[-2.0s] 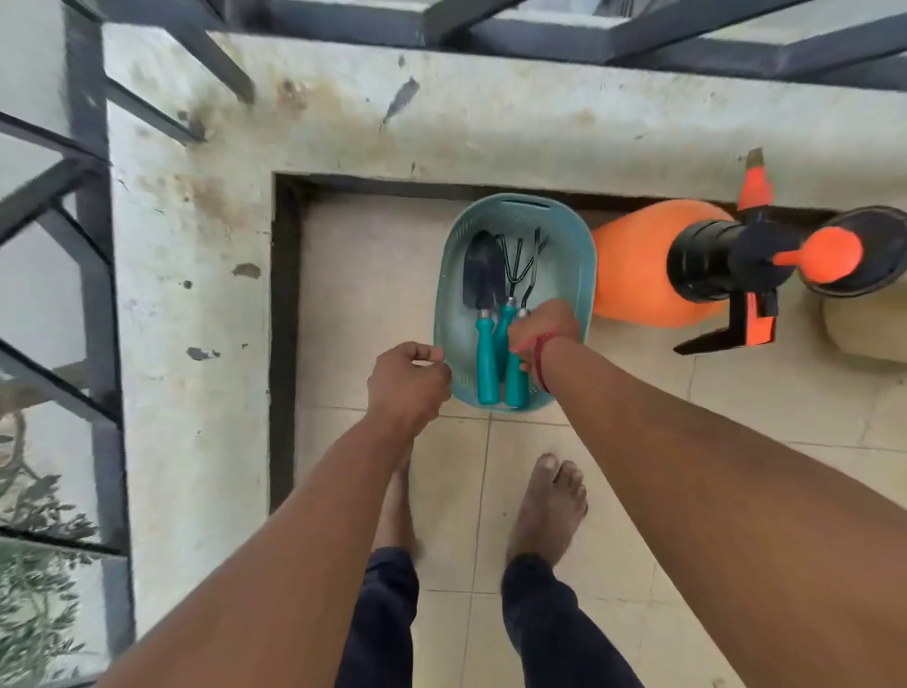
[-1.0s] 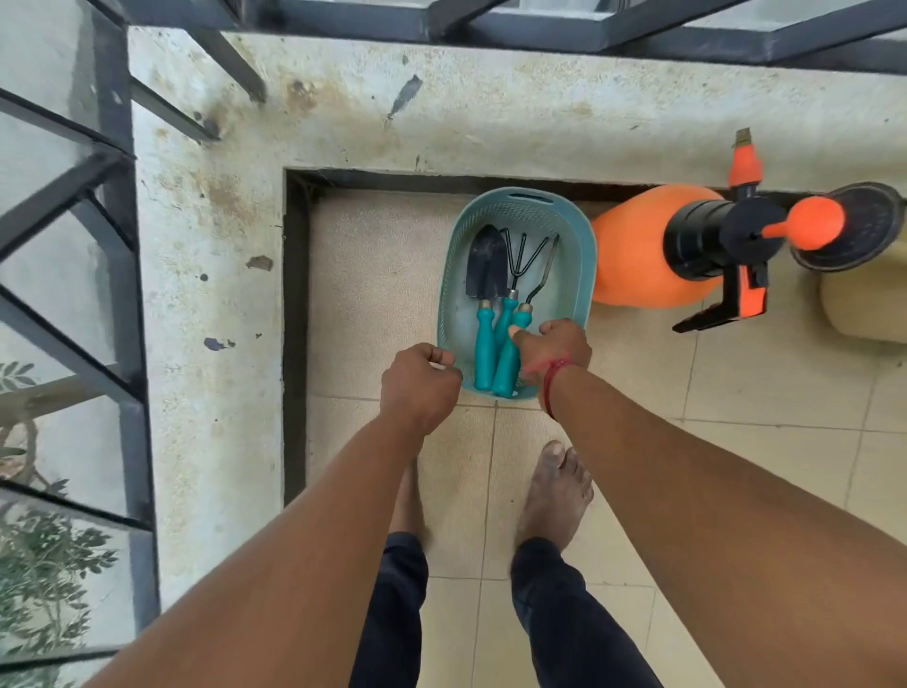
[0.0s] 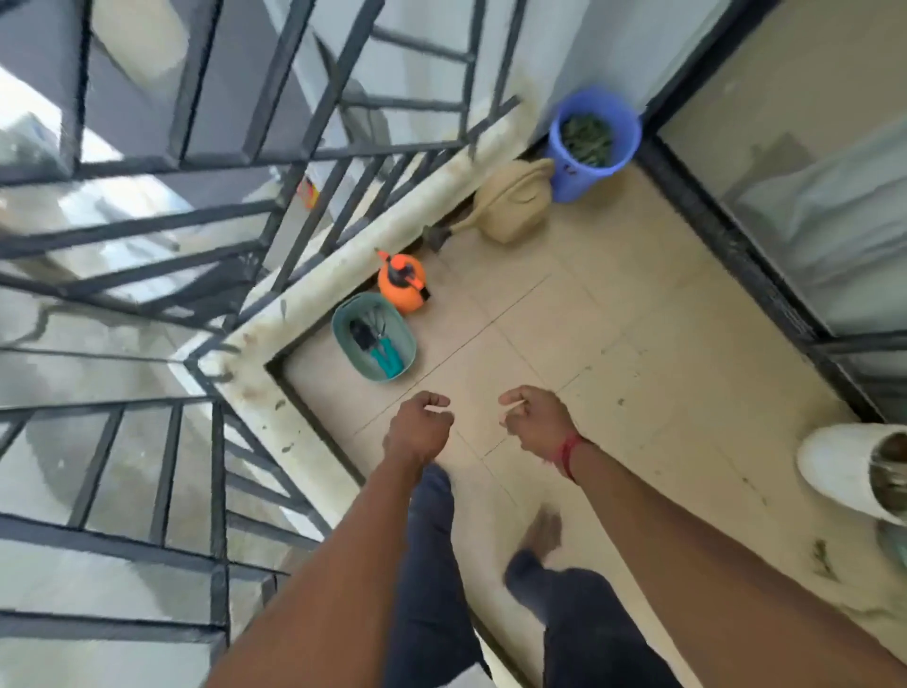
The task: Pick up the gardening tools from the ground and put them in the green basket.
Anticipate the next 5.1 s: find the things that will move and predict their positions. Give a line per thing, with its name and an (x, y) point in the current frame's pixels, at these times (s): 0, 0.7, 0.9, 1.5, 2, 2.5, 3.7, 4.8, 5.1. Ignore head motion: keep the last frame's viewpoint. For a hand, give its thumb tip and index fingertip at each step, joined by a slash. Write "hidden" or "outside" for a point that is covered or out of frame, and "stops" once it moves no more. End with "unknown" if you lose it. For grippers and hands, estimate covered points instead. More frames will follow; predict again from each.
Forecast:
orange and grey gardening glove: hidden (717, 573) (717, 573) (717, 573) (717, 573) (716, 572) outside outside outside
left hand: (448, 418)/(450, 407) outside/(877, 687) outside outside/(896, 683) unknown
right hand: (508, 420)/(499, 407) outside outside outside (748, 609)/(740, 604) (722, 585)/(718, 579) outside outside outside

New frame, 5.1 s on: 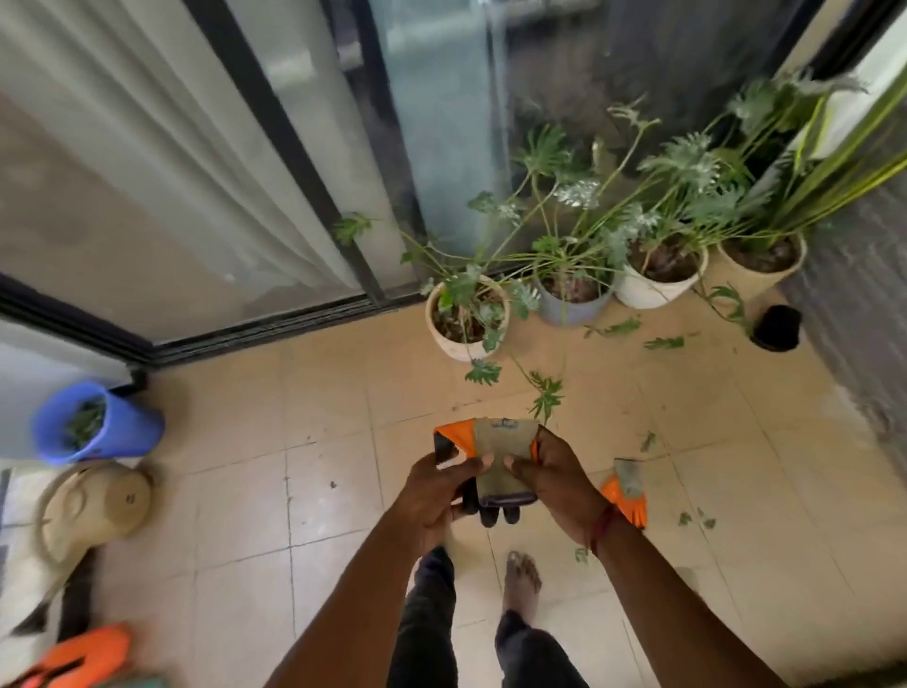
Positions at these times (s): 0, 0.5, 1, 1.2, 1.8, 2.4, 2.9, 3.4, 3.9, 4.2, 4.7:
orange and grey gardening glove: (495, 462) (349, 542) outside outside outside outside stops
left hand: (493, 461)/(478, 458) (337, 569)/(326, 548) outside outside outside outside outside outside outside/(137, 662) (358, 646)/(378, 599) (588, 558)/(606, 542)
right hand: (505, 459)/(497, 434) (350, 559)/(348, 523) outside outside outside outside outside outside (194, 661)/(192, 612) (449, 666)/(453, 613) (647, 630)/(649, 593)

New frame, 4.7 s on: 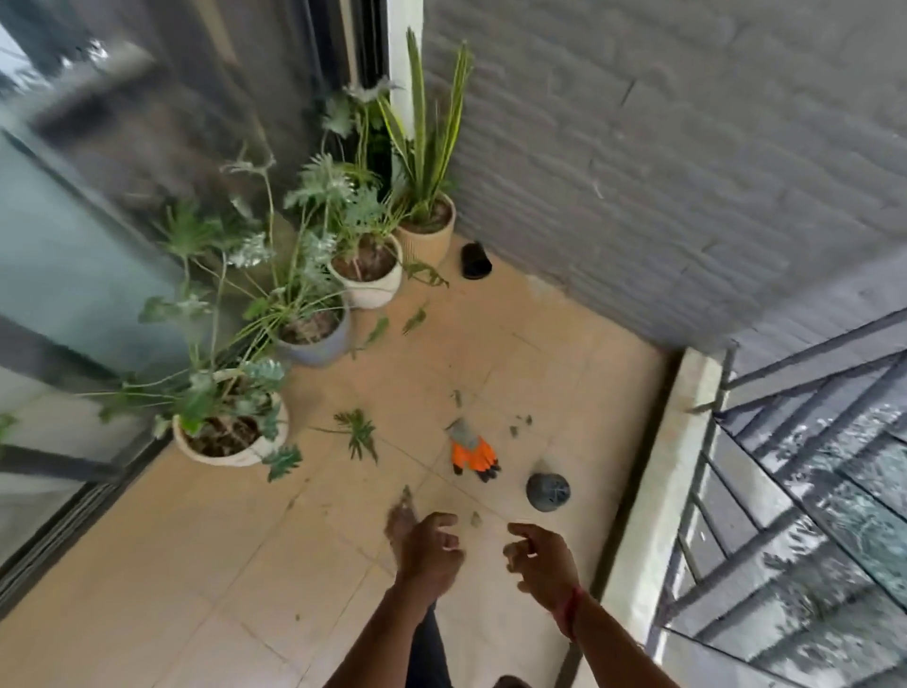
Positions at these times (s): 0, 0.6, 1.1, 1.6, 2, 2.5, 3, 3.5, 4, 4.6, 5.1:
orange and grey gardening glove: (473, 450) (473, 450) (472, 448) (471, 447) (465, 431) (468, 416) (416, 633) outside outside outside outside
left hand: (452, 557)/(457, 530) (464, 454)/(460, 442) unknown
right hand: (519, 565)/(506, 536) (493, 453)/(483, 449) unknown

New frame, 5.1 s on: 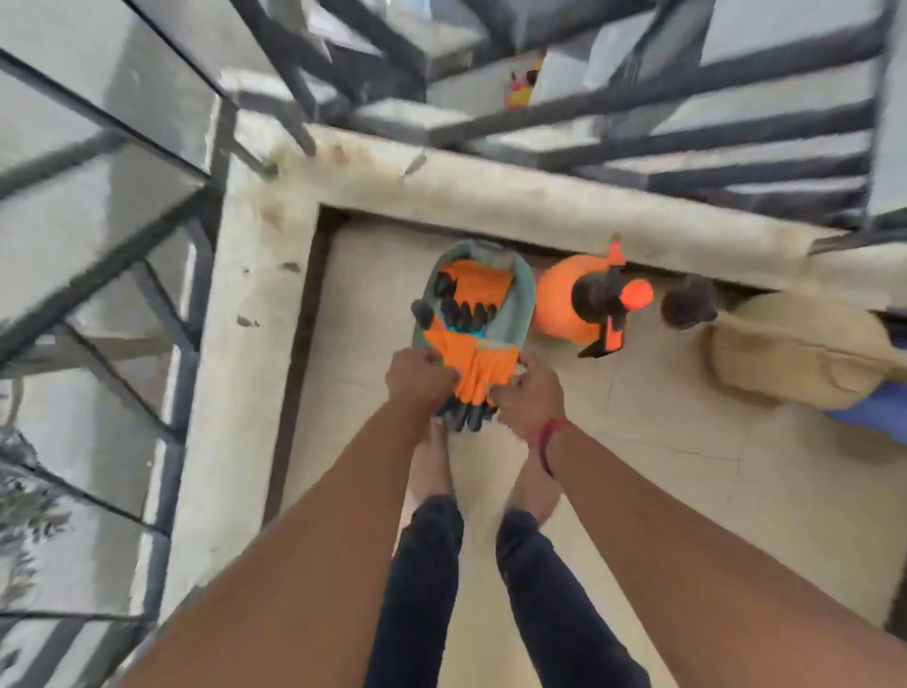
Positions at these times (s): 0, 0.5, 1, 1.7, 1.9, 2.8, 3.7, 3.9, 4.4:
orange and grey gardening glove: (472, 366) (465, 347) (471, 351) (471, 351) (471, 351) hidden hidden hidden hidden
left hand: (456, 382)/(450, 384) (440, 351)/(434, 350) (519, 453)/(512, 417) unknown
right hand: (489, 394)/(494, 368) (489, 371)/(493, 367) (650, 433)/(631, 405) unknown

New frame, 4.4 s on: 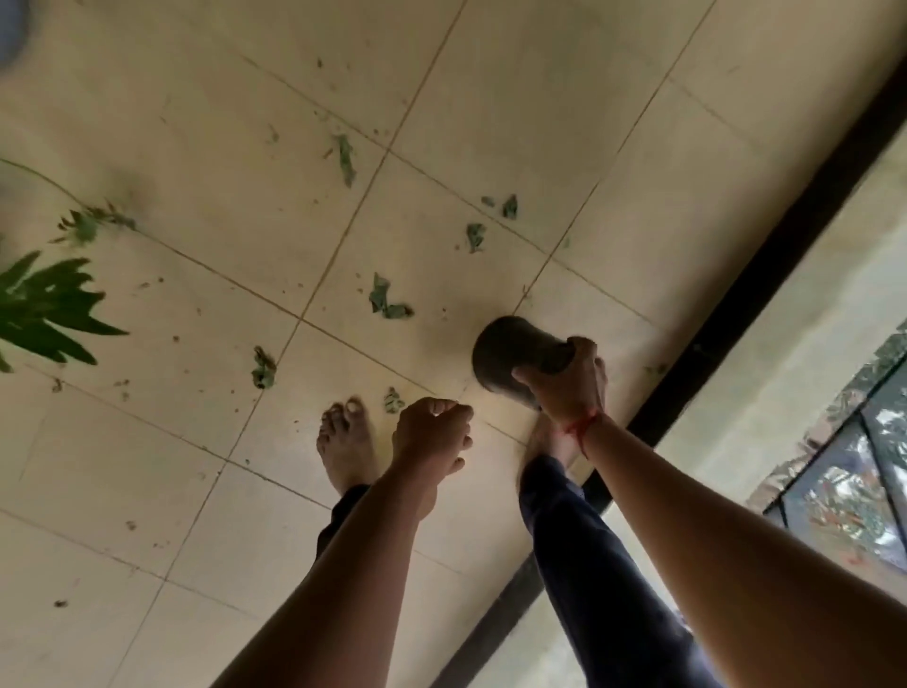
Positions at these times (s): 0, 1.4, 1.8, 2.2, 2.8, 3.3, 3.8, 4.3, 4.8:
black plastic pot: (519, 360) hidden outside outside outside outside hidden hidden hidden

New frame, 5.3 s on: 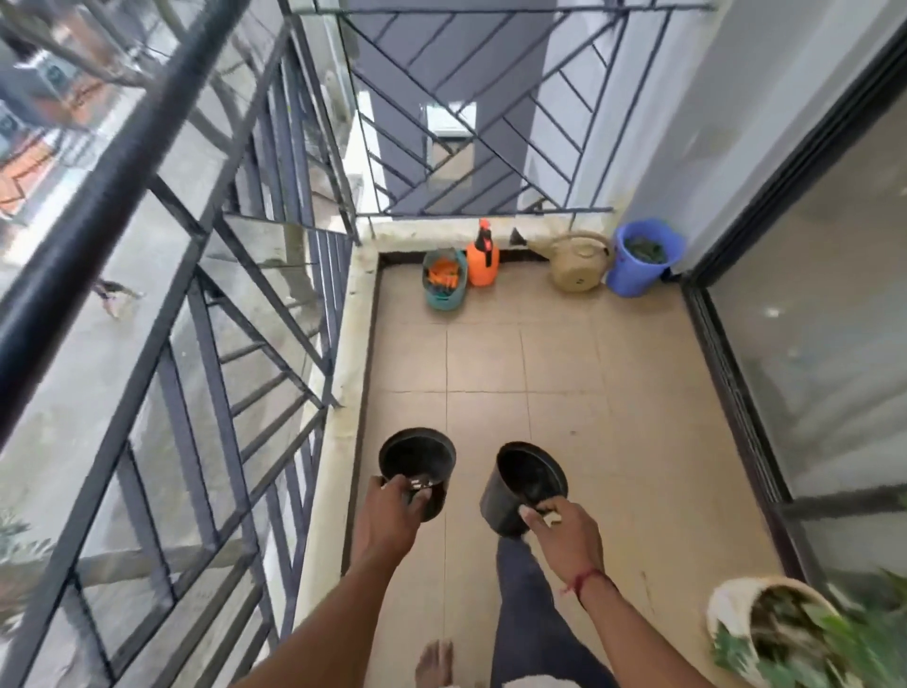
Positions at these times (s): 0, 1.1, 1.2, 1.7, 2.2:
black plastic pot: (417, 471) (369, 215) (361, 207) (382, 256) (393, 288)
black plastic pot: (523, 488) (412, 178) (402, 172) (397, 216) (394, 250)
left hand: (425, 488)/(414, 491) (378, 219)/(373, 233) (373, 211)/(368, 225) (395, 257)/(393, 267) (404, 291)/(401, 297)
right hand: (523, 510)/(534, 513) (421, 202)/(428, 208) (413, 196)/(419, 203) (404, 234)/(408, 240) (408, 261)/(410, 263)

